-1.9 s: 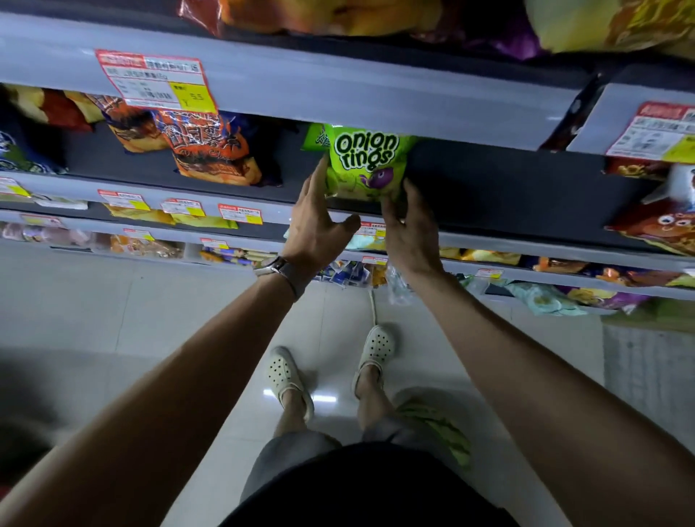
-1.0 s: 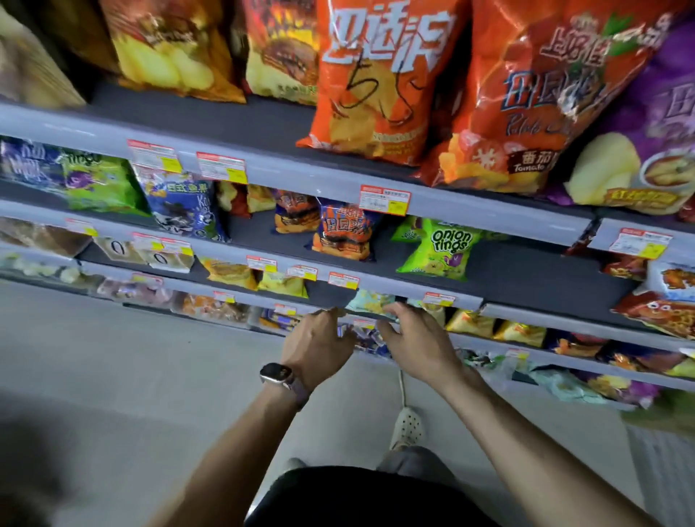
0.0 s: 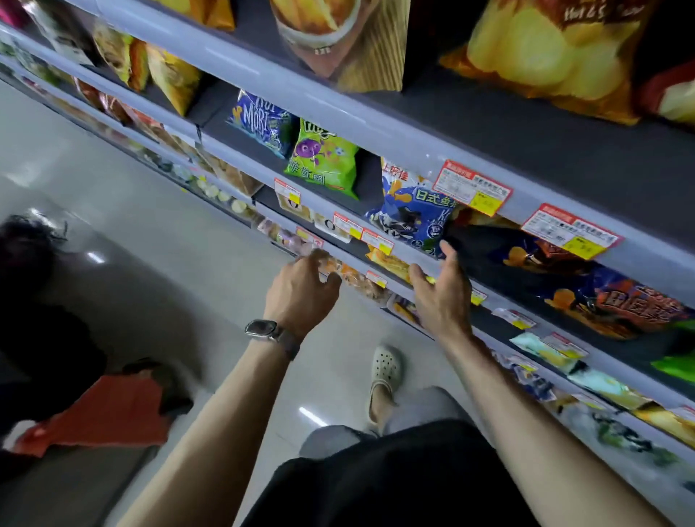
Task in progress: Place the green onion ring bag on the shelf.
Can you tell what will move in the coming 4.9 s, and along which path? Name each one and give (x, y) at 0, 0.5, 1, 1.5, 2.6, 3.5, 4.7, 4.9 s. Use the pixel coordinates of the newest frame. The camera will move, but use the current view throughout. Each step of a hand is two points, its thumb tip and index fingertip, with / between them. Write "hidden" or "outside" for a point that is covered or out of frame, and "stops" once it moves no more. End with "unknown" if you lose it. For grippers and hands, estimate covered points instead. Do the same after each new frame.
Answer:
green onion ring bag: (324, 158) (324, 158) (325, 151) (230, 158) (381, 185) (425, 208) (353, 209) (353, 209)
blue Koi Mori snack bag: (413, 212) (413, 212) (414, 201) (345, 159) (320, 149) stops
left hand: (333, 274)/(329, 254) (313, 169)/(290, 155) (314, 156)/(305, 161) (225, 186)/(220, 194) (361, 207)/(356, 207) (395, 230)/(396, 207) (53, 238)/(73, 226) (26, 217)/(48, 204)
right hand: (415, 264)/(443, 242) (416, 231)/(446, 226) (420, 230)/(426, 241) (349, 180)/(364, 187) (374, 232)/(406, 225) (436, 248)/(445, 248) (123, 229)/(135, 225) (94, 214)/(107, 211)

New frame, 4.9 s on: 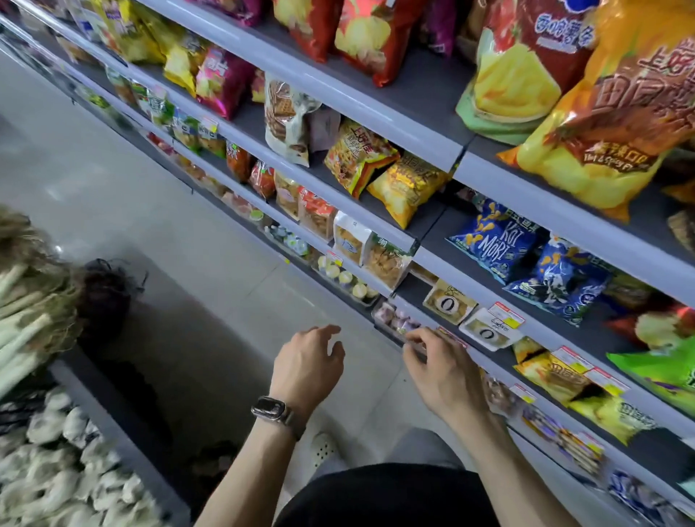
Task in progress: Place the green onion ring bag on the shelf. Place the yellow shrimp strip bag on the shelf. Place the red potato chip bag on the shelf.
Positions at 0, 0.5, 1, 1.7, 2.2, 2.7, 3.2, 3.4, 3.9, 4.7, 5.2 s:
yellow shrimp strip bag: (358, 156) (358, 156) (358, 156) (356, 156) (344, 150) (294, 153) (320, 157) (344, 166) (398, 183) (394, 190) (373, 168)
yellow potato chip bag: (407, 188) (407, 188) (407, 188) (403, 186) (397, 182) (353, 150) (347, 138) (336, 153) stops
left hand: (338, 337)/(341, 320) (325, 241)/(326, 230) (335, 185)/(322, 164) (350, 163)/(339, 151) (342, 163)/(323, 153) (290, 169)/(275, 158) (313, 176)/(296, 165) (338, 186)/(322, 171) (401, 185)/(380, 173) (370, 212)/(371, 190) (326, 196)/(337, 187)
right hand: (408, 343)/(408, 337) (383, 247)/(387, 241) (388, 209)/(425, 208) (394, 180)/(412, 197) (388, 182)/(407, 194) (341, 166)/(359, 167) (357, 177)/(362, 177) (378, 186)/(378, 191) (398, 200)/(410, 202) (395, 209)/(409, 218) (350, 191)/(368, 193)

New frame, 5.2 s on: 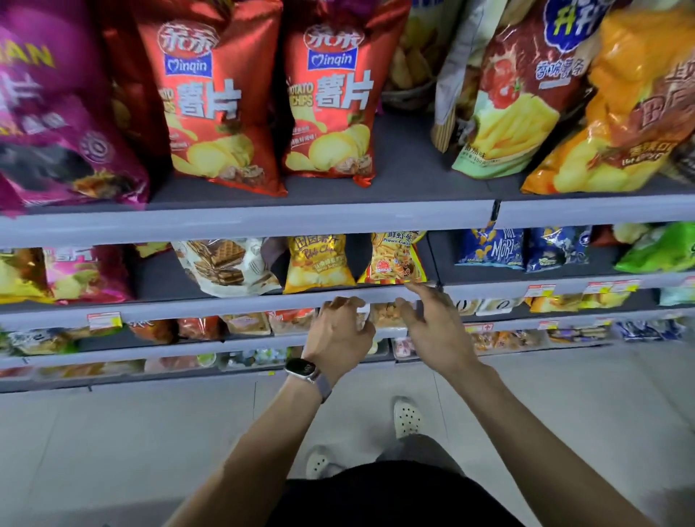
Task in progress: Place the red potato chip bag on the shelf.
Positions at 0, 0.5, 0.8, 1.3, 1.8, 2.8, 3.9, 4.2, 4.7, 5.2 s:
left hand: (368, 319)/(361, 298) (319, 338)/(316, 324) (272, 325)/(259, 301) outside outside outside outside outside outside outside
right hand: (401, 300)/(406, 286) (348, 328)/(349, 310) (290, 297)/(289, 280) outside/(12, 195) outside outside outside outside outside outside

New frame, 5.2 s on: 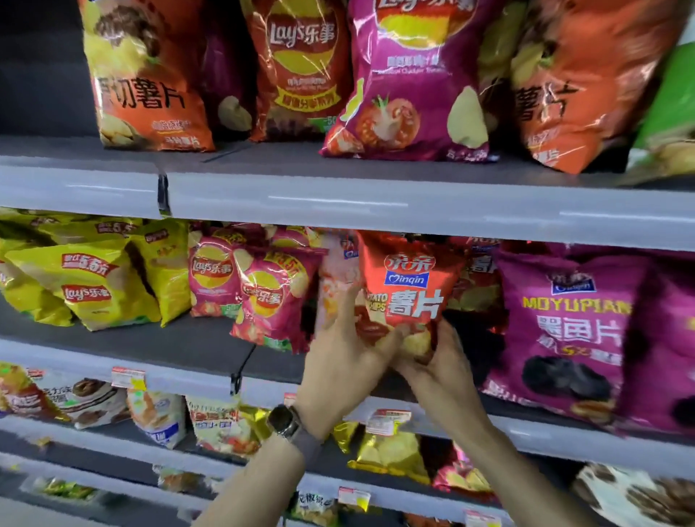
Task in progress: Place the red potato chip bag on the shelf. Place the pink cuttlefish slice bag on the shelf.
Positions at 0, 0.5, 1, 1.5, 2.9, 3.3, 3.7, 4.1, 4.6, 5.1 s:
red potato chip bag: (405, 291) (448, 280) (448, 285) (456, 283) stops
pink cuttlefish slice bag: (570, 335) (570, 335) (570, 335) (570, 335) (554, 325) (543, 326) (522, 338) (436, 324) (389, 337) (439, 347)
red potato chip bag: outside outside outside outside outside outside outside (621, 365) (560, 337) (567, 327)
left hand: (408, 328)/(367, 279) (443, 319)/(418, 283) (426, 334)/(415, 300) (439, 358)/(433, 332) (663, 387)/(555, 333) (647, 385)/(550, 323) (619, 401)/(534, 340) (521, 391)/(448, 335) (462, 399)/(389, 342) (527, 425)/(449, 351)
right hand: (382, 348)/(410, 313) (434, 322)/(465, 305) (434, 331)/(477, 312) (455, 386)/(453, 361) outside outside outside (602, 409)/(678, 369) (527, 357)/(624, 342) (536, 360)/(623, 340)

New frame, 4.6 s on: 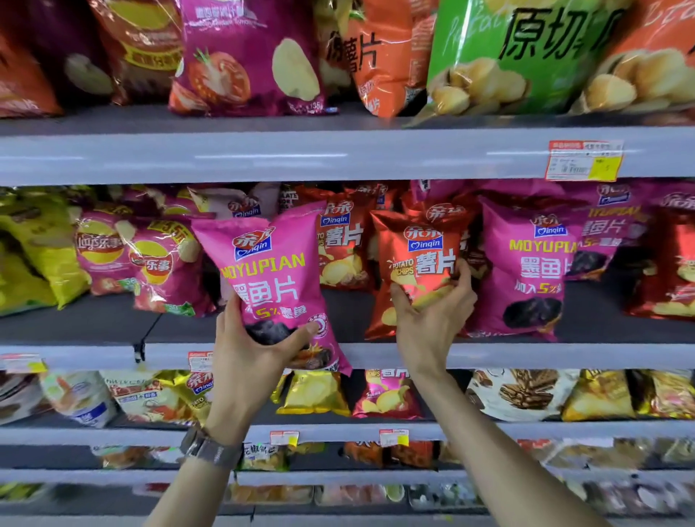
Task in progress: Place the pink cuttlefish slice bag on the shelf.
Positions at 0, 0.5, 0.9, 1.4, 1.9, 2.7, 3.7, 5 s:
pink cuttlefish slice bag: (274, 288) (322, 291) (427, 285) (675, 278) (631, 261) stops
pink cuttlefish slice bag: (532, 268) (532, 268) (532, 268) (532, 268) (532, 268) (530, 263) (538, 248) (625, 307)
red potato chip bag: (668, 272) (668, 272) (668, 272) (668, 272) (668, 272) outside outside (493, 269)
left hand: (316, 327)/(263, 290) (367, 338)/(310, 290) (474, 352)/(394, 282) outside/(634, 266) (639, 315)/(602, 265) (576, 279)/(492, 236) (582, 256)/(496, 221) (683, 342)/(607, 258)
right hand: (392, 289)/(462, 265) (400, 291)/(463, 264) (468, 355)/(473, 305) outside/(692, 295) (652, 294)/(657, 270) outside outside (652, 376)/(665, 328)

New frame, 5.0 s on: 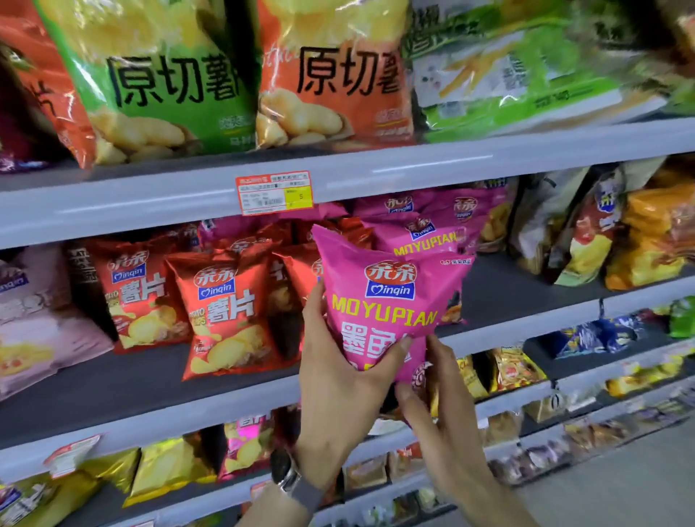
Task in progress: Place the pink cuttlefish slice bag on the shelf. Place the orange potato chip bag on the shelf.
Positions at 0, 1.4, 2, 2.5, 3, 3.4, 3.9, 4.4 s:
pink cuttlefish slice bag: (386, 315) (499, 248) stops
orange potato chip bag: (654, 237) (654, 237) (654, 237) (654, 237) (654, 237) (672, 224) (639, 230) (632, 274)
cream potato wedge bag: outside outside outside outside outside outside outside (679, 208)
left hand: (411, 344)/(339, 277) (519, 278)/(476, 242) (562, 296)/(532, 278) outside/(674, 283) (681, 256)/(621, 237) (673, 251)/(635, 244) outside/(681, 236) outside
right hand: (401, 381)/(416, 329) (520, 262)/(522, 244) (575, 283)/(562, 272) outside outside outside outside (684, 241)/(675, 233)

